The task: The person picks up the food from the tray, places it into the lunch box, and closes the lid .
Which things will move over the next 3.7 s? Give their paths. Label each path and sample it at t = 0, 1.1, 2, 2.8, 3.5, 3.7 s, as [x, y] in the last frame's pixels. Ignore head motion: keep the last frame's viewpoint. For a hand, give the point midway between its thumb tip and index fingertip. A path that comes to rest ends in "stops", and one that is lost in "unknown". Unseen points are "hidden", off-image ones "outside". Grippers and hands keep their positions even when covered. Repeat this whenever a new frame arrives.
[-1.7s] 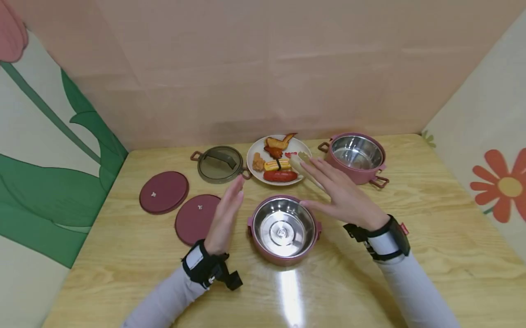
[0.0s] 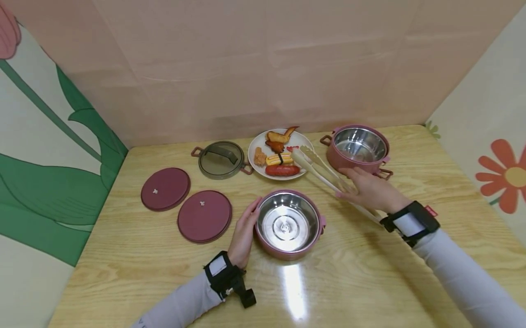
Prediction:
cream kitchen tongs: [329, 182] [324, 172] [318, 149] [310, 147] [305, 145] [305, 145]
right hand: [351, 183] [356, 184] [347, 154] [336, 152] [330, 149] [329, 146]

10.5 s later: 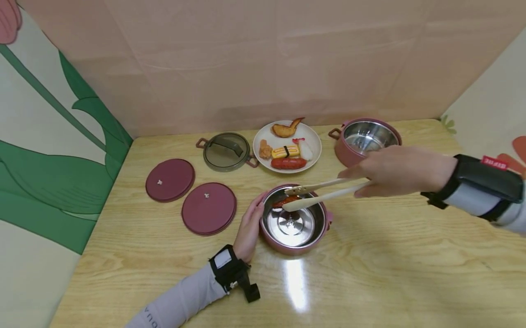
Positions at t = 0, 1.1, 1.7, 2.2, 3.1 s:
cream kitchen tongs: [330, 194] [319, 192] [315, 192] [316, 191] [324, 139]
round pink steel-lined lunch box: [293, 220] [289, 213] [287, 211] [287, 211] hidden
right hand: [360, 192] [346, 189] [341, 189] [346, 186] [350, 137]

